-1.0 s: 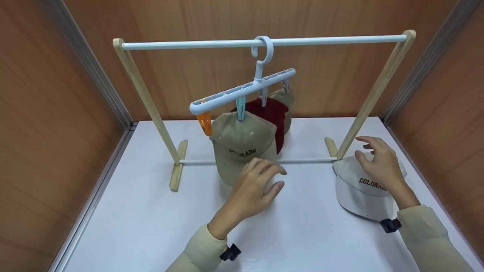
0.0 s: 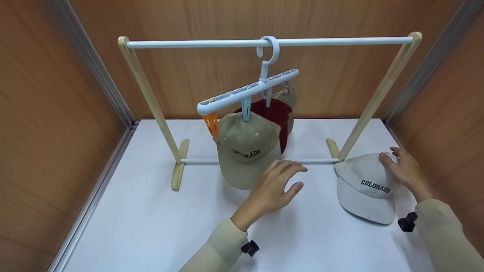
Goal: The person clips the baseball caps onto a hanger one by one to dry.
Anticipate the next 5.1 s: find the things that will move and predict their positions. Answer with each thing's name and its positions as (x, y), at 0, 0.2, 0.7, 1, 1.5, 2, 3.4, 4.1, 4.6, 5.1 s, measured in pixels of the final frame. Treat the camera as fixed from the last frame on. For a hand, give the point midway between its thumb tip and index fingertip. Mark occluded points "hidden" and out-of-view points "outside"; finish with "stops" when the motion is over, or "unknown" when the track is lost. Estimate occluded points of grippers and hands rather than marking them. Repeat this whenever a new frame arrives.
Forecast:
white Colorado baseball cap: (368, 187) (368, 187) (367, 187) (368, 188) (363, 186) (356, 181) (333, 190) (326, 193) (318, 196) (313, 200)
left hand: (302, 178) (306, 179) (313, 179) (313, 179) (314, 177) (314, 173) (319, 166) (315, 170) (310, 173) (306, 175)
right hand: (384, 151) (382, 152) (387, 155) (384, 156) (375, 155) (363, 152) (332, 167) (321, 171) (317, 175) (313, 175)

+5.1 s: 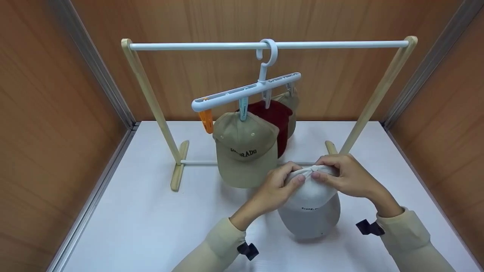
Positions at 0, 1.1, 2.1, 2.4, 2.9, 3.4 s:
white Colorado baseball cap: (309, 202) (279, 199) (241, 195) (234, 191) (230, 184) (236, 180)
left hand: (302, 176) (272, 166) (230, 158) (219, 155) (212, 147) (200, 116)
right hand: (309, 176) (281, 167) (240, 163) (231, 158) (222, 153) (218, 151)

